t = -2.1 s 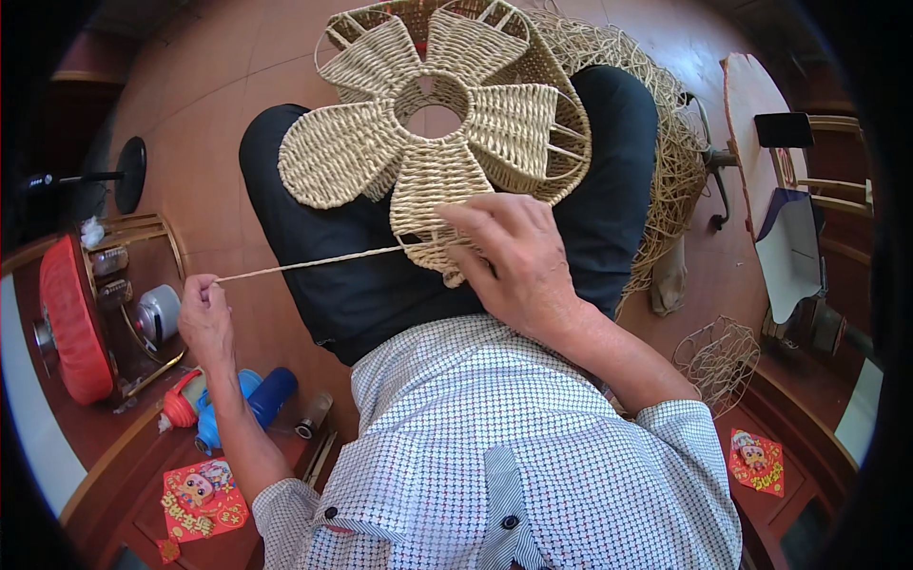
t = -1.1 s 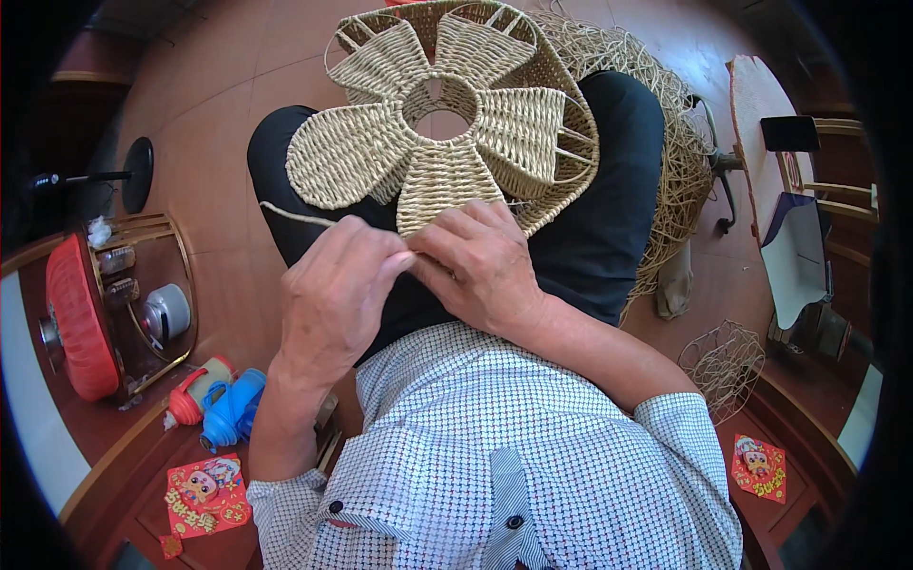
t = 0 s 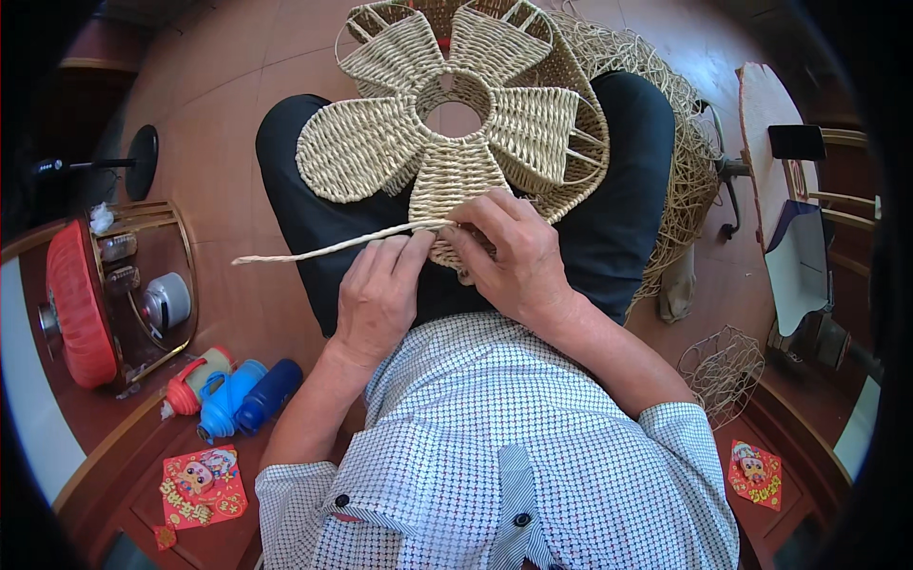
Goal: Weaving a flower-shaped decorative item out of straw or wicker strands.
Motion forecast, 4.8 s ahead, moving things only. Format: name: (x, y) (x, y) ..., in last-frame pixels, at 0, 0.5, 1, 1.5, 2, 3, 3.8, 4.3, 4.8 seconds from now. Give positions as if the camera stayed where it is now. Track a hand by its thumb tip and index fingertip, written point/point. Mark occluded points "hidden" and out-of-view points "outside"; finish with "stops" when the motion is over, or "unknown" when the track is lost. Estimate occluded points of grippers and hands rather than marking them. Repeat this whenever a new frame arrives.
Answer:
twisted straw strand: (357, 241) (399, 318) (397, 261) (316, 237) (399, 236) (435, 275) (460, 225) (561, 232) (590, 223)
left hand: (402, 264)/(428, 234) (420, 250)/(417, 197) (379, 253)/(390, 220) (260, 248)/(273, 226) (370, 244)/(381, 237) (441, 250)/(452, 238) (396, 238)/(402, 207) (413, 245)/(428, 218) (536, 252)/(543, 230)
right hand: (455, 237)/(462, 225) (459, 241)/(461, 229) (449, 252)/(451, 239) (468, 246)/(463, 230) (506, 238)/(500, 226) (494, 238)/(492, 224) (579, 166)/(560, 177) (639, 168)/(632, 172) (658, 166)/(636, 165)

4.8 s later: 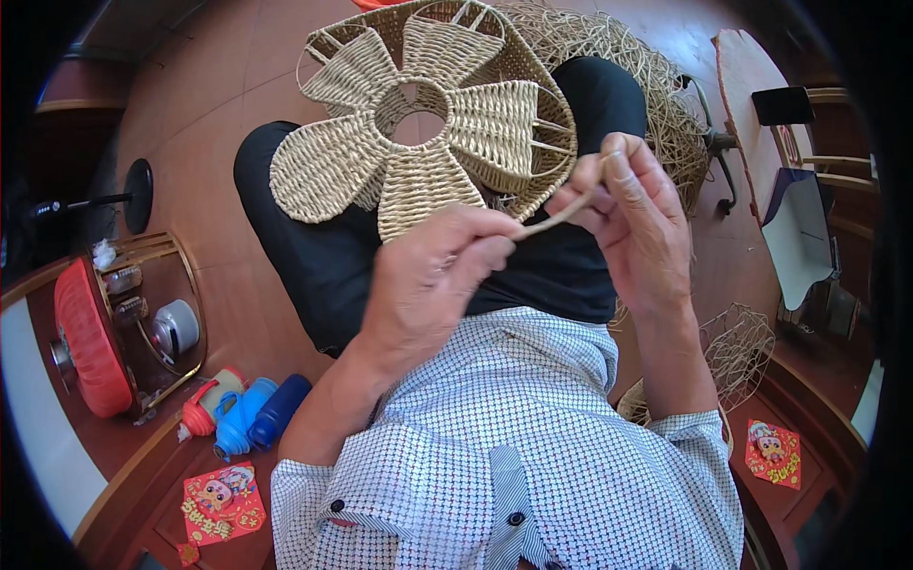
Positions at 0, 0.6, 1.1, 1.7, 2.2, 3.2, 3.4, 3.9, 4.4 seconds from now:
twisted straw strand: (556, 218) (458, 230) (438, 244) (571, 237) (431, 238) (463, 292) (474, 231) hidden hidden
left hand: (504, 253)/(511, 230) (418, 241)/(419, 235) (455, 240)/(450, 234) (500, 236)/(500, 223) (452, 230)/(444, 229) (441, 256)/(466, 232) (450, 245)/(463, 226) (480, 233)/(474, 223) (490, 222)/(487, 207)
right hand: (624, 150)/(600, 152) (515, 212)/(490, 187) (506, 221)/(485, 185) (635, 240)/(638, 225) (525, 233)/(527, 187) (496, 228)/(486, 198) (492, 225)/(480, 197) (494, 223)/(476, 200) (515, 216)/(504, 204)

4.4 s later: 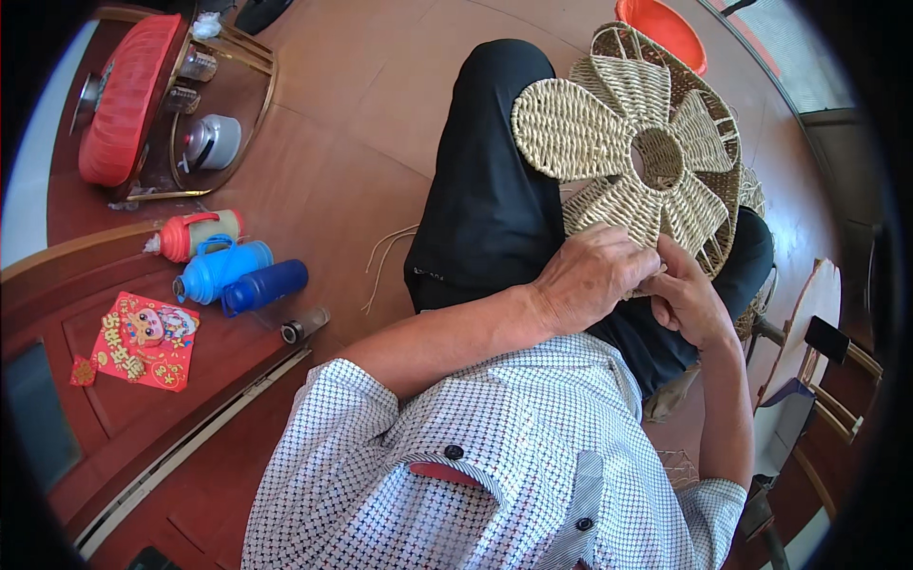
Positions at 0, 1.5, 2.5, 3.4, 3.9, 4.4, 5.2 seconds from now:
twisted straw strand: hidden (620, 242) (605, 260) (580, 254) (571, 246) (562, 238) (551, 236)
left hand: (638, 272)/(644, 261) (606, 219)/(606, 210) (584, 256)/(599, 234) (587, 264)/(591, 215) (575, 248)/(583, 227) (549, 226)/(540, 230) (548, 233)/(540, 229)
right hand: (645, 278)/(640, 263) (635, 272)/(634, 259) (622, 274)/(629, 272) (603, 266)/(609, 255) (576, 234)/(582, 227) (667, 244)/(658, 238) (559, 280)/(571, 252)

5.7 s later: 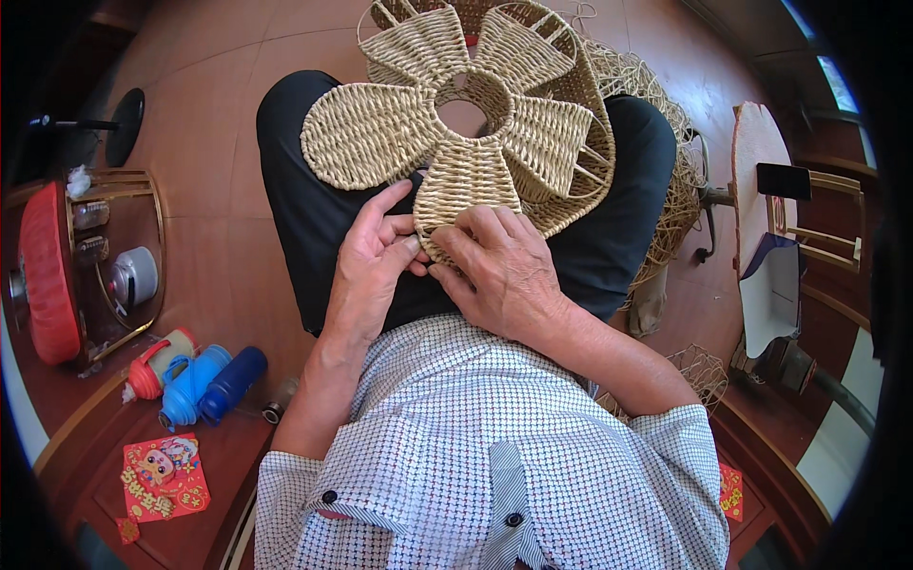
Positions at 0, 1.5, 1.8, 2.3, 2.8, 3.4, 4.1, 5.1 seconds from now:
twisted straw strand: (422, 239) (401, 239) (435, 229) (432, 230) (441, 232) (438, 228) (428, 229) (429, 228)
left hand: (419, 236)/(410, 188) (403, 236)/(402, 229) (421, 233)/(424, 222) (424, 237)/(416, 222) (429, 223)/(413, 194) (416, 229)/(420, 175) (398, 237)/(409, 226) (397, 238)/(410, 236)
right hand: (440, 270)/(448, 243) (448, 264)/(454, 240) (451, 264)/(457, 239) (449, 241)/(455, 230) (465, 242)/(459, 227) (465, 239)/(459, 219) (456, 247)/(458, 228) (454, 242)/(456, 228)

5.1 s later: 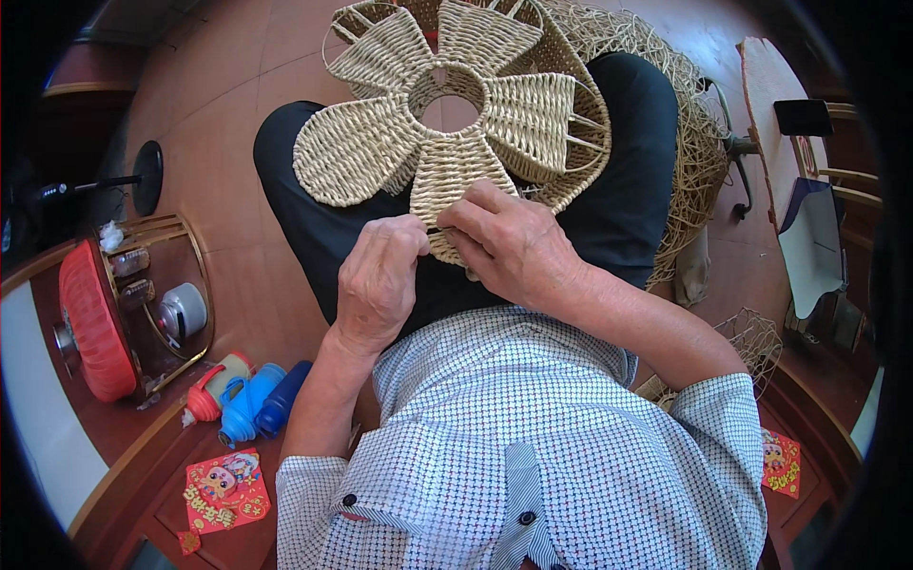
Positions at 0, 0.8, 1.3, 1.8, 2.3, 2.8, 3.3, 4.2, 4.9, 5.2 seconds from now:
straw strand with frayed end: hidden hidden hidden hidden hidden hidden hidden (383, 316) (383, 316) (377, 286)
left hand: (405, 243)/(412, 241) (422, 236)/(422, 225) (410, 258)/(425, 223) (417, 227)/(413, 203) (425, 228)/(431, 221) (446, 232)/(453, 232) (270, 247)/(296, 243) (403, 298)/(403, 293) (384, 269)/(380, 265) (352, 292)/(347, 285)
right hand: (459, 239)/(459, 225) (464, 248)/(460, 232) (466, 255)/(453, 235) (470, 256)/(459, 234) (535, 217)/(528, 185) (531, 221)/(525, 192) (549, 207)/(544, 181) (728, 78)/(716, 72) (740, 98)/(726, 89) (745, 101)/(725, 89)

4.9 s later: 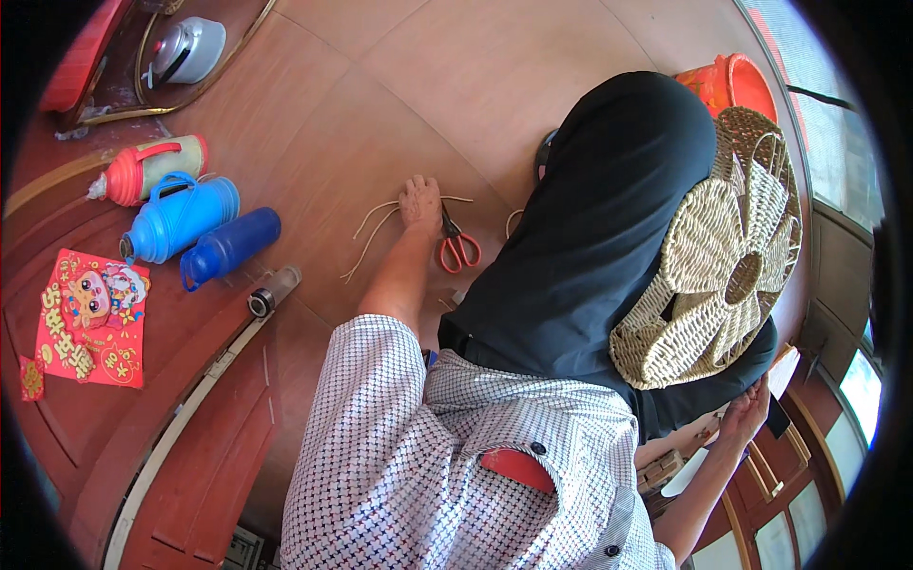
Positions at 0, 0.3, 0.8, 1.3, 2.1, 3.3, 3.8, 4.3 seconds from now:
twisted straw strand: (395, 202) (407, 206) (408, 219) (434, 87) (559, 223) (602, 359) stops
straw strand with frayed end: (381, 224) (404, 198) (392, 202) (392, 202) hidden hidden hidden hidden
left hand: (429, 194)/(428, 187) (379, 184)/(379, 174) (416, 214)/(412, 207) (462, 51)/(465, 71) (470, 55)/(479, 61) (615, 370)/(627, 363) (610, 370)/(597, 363) (626, 375)/(616, 368)
right hand: (765, 379)/(764, 365) (764, 381)/(763, 363) (766, 377)/(764, 363) (710, 366)/(744, 339) (671, 348)/(656, 367) (629, 380)/(619, 372) (615, 405)/(625, 398) (630, 384)/(629, 380)

